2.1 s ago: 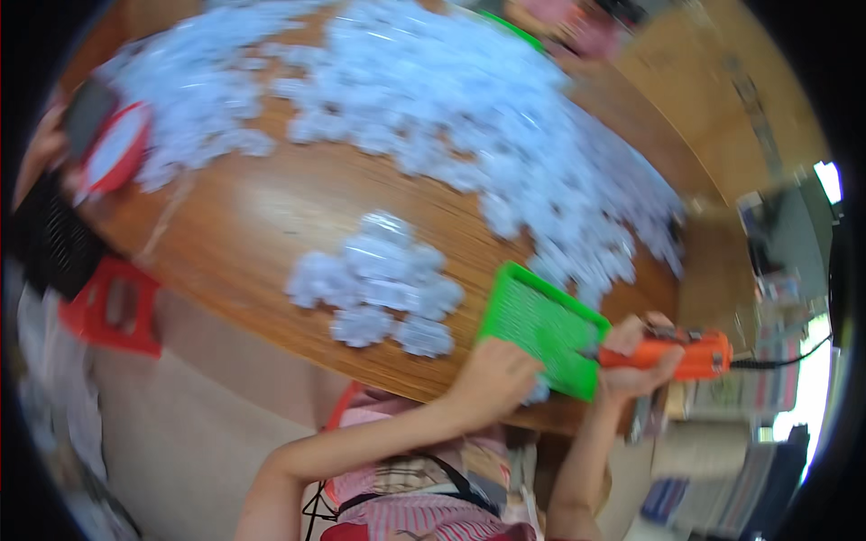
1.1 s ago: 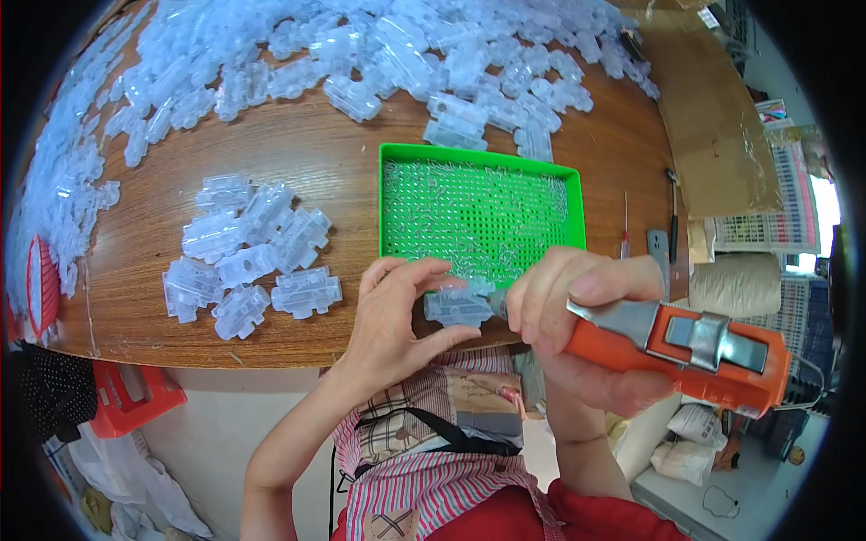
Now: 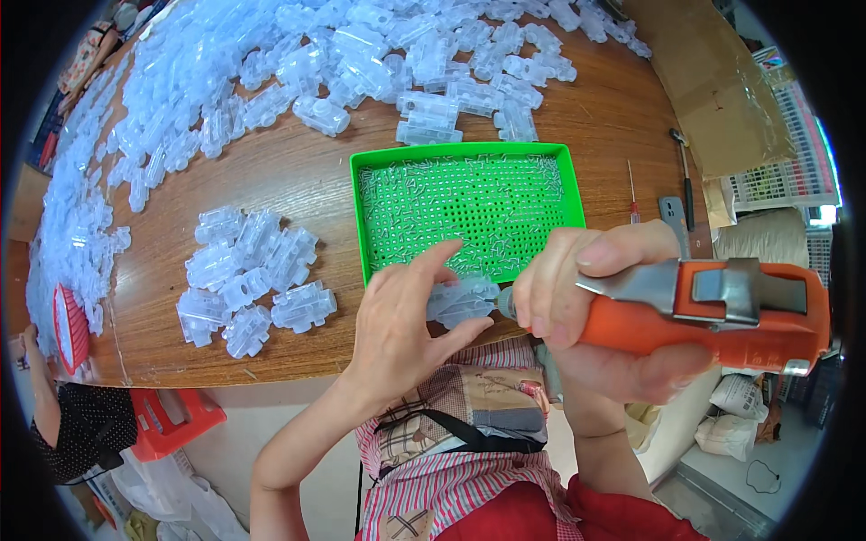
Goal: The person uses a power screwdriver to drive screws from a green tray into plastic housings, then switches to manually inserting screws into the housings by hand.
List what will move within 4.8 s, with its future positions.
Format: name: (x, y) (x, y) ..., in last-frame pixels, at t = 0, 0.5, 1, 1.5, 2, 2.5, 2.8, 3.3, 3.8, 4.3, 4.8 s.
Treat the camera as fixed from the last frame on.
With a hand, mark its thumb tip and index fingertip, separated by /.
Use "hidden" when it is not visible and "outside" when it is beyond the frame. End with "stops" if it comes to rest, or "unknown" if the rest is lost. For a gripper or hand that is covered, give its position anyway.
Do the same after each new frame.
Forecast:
orange power screwdriver: (690, 314) (618, 256) (587, 371) (636, 276) (616, 151) (588, 132) (564, 127) (568, 133) (663, 330) (585, 399) (659, 280)
clear plastic housing: (463, 300) (456, 305) (456, 303) (457, 303) (377, 273) (302, 245) (264, 230) stops
clear plastic housing: (321, 115) (321, 115) (321, 115) (321, 115) (321, 115) (329, 182) (454, 296) (454, 297) (454, 303) (450, 299) (425, 293)
left hand: (476, 321)/(457, 247) (474, 325)/(440, 239) (475, 319)/(449, 242) (469, 314)/(440, 253) (289, 181)/(287, 142) (342, 192)/(307, 120) (464, 322)/(436, 278) (464, 326)/(438, 268) (463, 324)/(429, 241) (460, 316)/(431, 253) (431, 314)/(401, 258)
right hand: (725, 386)/(581, 229) (578, 294)/(484, 195) (560, 449)/(488, 308) (697, 332)/(549, 213) (587, 147)/(532, 120) (546, 128)/(501, 114) (515, 127)/(482, 122) (527, 135)/(486, 125) (714, 408)/(564, 254) (573, 476)/(488, 313) (744, 343)/(597, 179)

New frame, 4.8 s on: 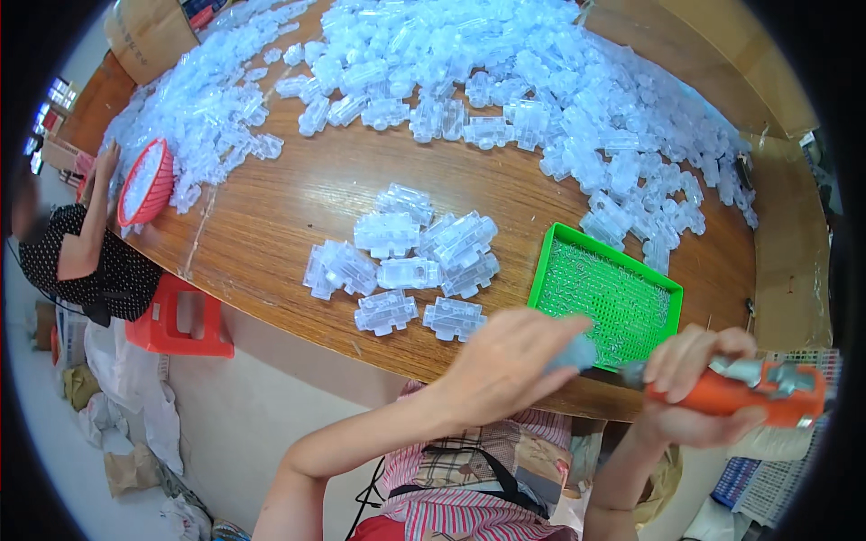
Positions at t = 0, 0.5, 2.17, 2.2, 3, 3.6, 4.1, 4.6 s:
orange power screwdriver: (733, 387) (735, 302) (706, 292) (706, 291) (703, 406) (723, 400) (741, 373) (746, 361)
clear plastic housing: (571, 353) hidden (408, 256) (408, 256) (408, 256) (408, 256) hidden hidden
clear plastic housing: (585, 165) (585, 165) (574, 370) (573, 370) (575, 370) (579, 364) hidden hidden
left hand: (569, 370)/(582, 321) (501, 203)/(513, 177) (562, 393)/(582, 304) (562, 393)/(583, 304) (571, 390)/(596, 314) (575, 385)/(596, 326) (489, 234)/(495, 186) (589, 191)/(598, 189)
right hand: (761, 431)/(726, 326) (705, 286)/(714, 259) (691, 274)/(670, 260) (689, 273)/(671, 261) (642, 414)/(664, 373) (753, 438)/(714, 365) (756, 393)/(717, 330) (753, 374)/(714, 315)

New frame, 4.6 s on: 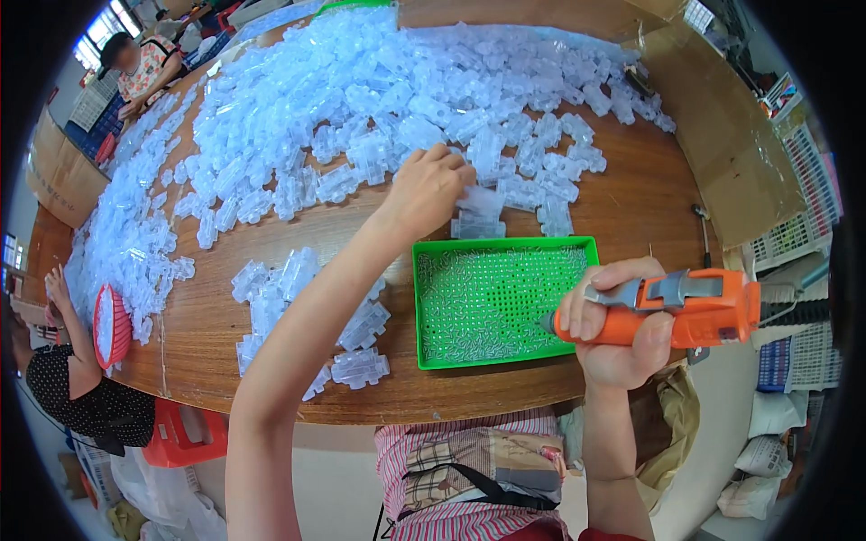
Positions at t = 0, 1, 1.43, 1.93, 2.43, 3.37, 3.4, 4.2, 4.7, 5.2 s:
orange power screwdriver: (659, 311) (578, 250) (573, 255) (637, 303) (660, 307) (637, 384) (630, 387) (581, 410) (568, 447) (647, 346)
clear plastic housing: (479, 203) (467, 358) (471, 365) (475, 366) (476, 366) (479, 367) (479, 368) (482, 372) (480, 372) (470, 375)
left hand: (455, 190)/(462, 183) (433, 356)/(435, 342) (436, 360)/(450, 345) (442, 355)/(453, 339) (475, 325)/(472, 317) (458, 394)/(464, 351) (458, 394)/(463, 351) (461, 396)/(469, 354) (478, 394)/(474, 357) (452, 392)/(458, 374)
right hand: (668, 328)/(599, 271) (552, 252)/(517, 233) (552, 259)/(518, 236) (675, 322)/(582, 257) (689, 324)/(609, 254) (650, 429)/(594, 361) (622, 430)/(580, 366) (580, 479)/(512, 380) (497, 485)/(500, 405) (733, 394)/(620, 307)

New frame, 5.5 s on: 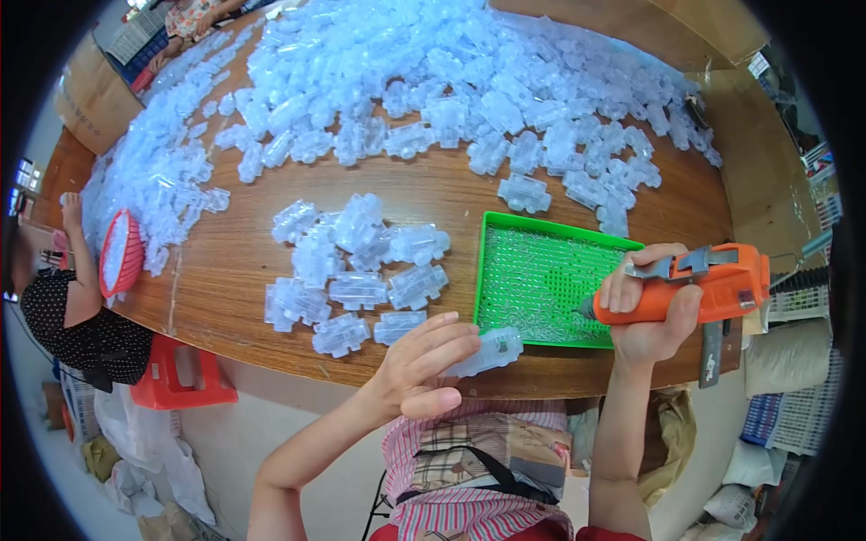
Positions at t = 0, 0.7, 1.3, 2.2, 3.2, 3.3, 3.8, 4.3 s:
orange power screwdriver: (683, 287) (692, 288) (670, 263) (686, 288) (629, 406) (657, 379) (703, 324) (682, 263)
clear plastic housing: (484, 350) hidden hidden (354, 286) stops
clear plastic housing: (524, 193) (527, 196) (517, 212) (533, 354) (536, 352) (536, 353) hidden hidden
clear plastic housing: (487, 153) (487, 153) (487, 153) (487, 153) (487, 153) (487, 153) (487, 153) (496, 195)
left hand: (468, 378)/(458, 383) (505, 216)/(511, 190) (508, 239)/(509, 183) (525, 378)/(530, 312) (535, 377)/(535, 315) (532, 380)/(531, 319) (458, 201)/(442, 181) (474, 188)/(474, 179)
right hand: (702, 299)/(642, 256) (689, 297)/(642, 255) (657, 262)/(612, 234) (708, 294)/(646, 242) (601, 476)/(579, 370) (653, 436)/(629, 356) (730, 355)/(667, 283) (684, 271)/(625, 231)

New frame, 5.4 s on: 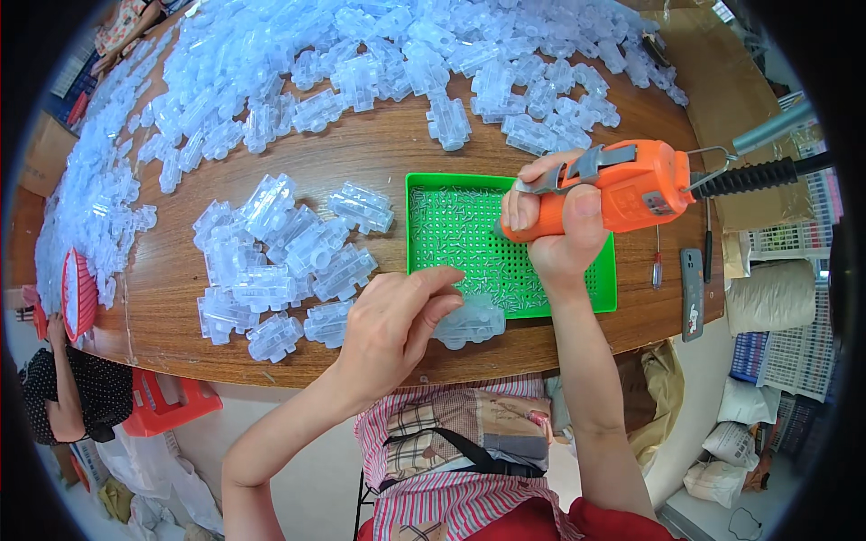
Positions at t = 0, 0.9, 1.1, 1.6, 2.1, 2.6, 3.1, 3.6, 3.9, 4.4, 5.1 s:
orange power screwdriver: (602, 192) (652, 367) (653, 391) (600, 432) (717, 316) (683, 248) (626, 206) (599, 189) (597, 189) (689, 356) (698, 354)
clear plastic housing: (468, 321) (472, 314) (476, 326) (473, 326) (321, 237) hidden hidden hidden hidden hidden hidden
clear plastic housing: (448, 122) (448, 122) (448, 122) (448, 122) (448, 122) (448, 129) (472, 222) (464, 329) (469, 329) (458, 334) (477, 314)
left hand: (454, 305)/(452, 275) (473, 347)/(457, 252) (475, 359)/(469, 263) (473, 356)/(473, 281) (336, 254)/(311, 200) (432, 111)/(460, 104) (450, 273)/(463, 197) (441, 364)/(437, 266) (447, 358)/(439, 264) (442, 367)/(442, 290) (493, 348)/(487, 241)
right hand: (587, 193)/(525, 171) (624, 418)/(569, 327) (635, 498)/(555, 346) (549, 479)/(522, 384) (766, 365)/(684, 257) (708, 270)/(616, 201) (614, 214)/(536, 172) (587, 196)/(515, 169) (587, 196)/(518, 172) (736, 450)/(669, 299) (752, 427)/(677, 315)

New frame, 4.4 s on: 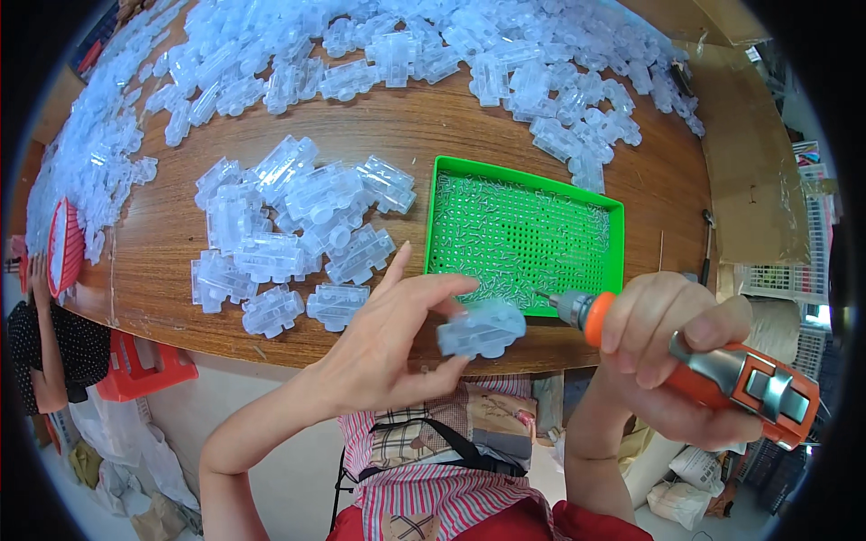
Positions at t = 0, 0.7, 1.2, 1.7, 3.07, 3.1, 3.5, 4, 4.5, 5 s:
orange power screwdriver: (710, 372) (712, 372) (670, 404) (632, 430) (692, 241) (679, 225) (633, 186) (648, 191) (659, 205) (709, 337)
clear plastic housing: (482, 329) (498, 311) (479, 327) (474, 326) hidden hidden hidden hidden hidden hidden
clear plastic housing: (394, 57) (394, 57) (394, 57) (394, 57) (388, 60) (386, 61) (381, 75) (440, 216) (460, 305) (453, 317)
left hand: (451, 360)/(467, 282) (501, 346)/(515, 239) (482, 356)/(496, 232) (481, 353)/(500, 238) (367, 72)/(391, 54) (367, 73)/(390, 52) (375, 95)/(375, 50) (405, 254)/(374, 198) (466, 363)/(473, 298) (434, 352)/(457, 310)
right hand: (738, 459)/(703, 319) (748, 442)/(701, 335) (681, 498)/(617, 369) (607, 511)/(560, 381) (682, 243)/(629, 190) (666, 221)/(620, 178) (619, 168)/(572, 156) (609, 169)/(586, 164) (654, 198)/(589, 164) (734, 425)/(671, 285)

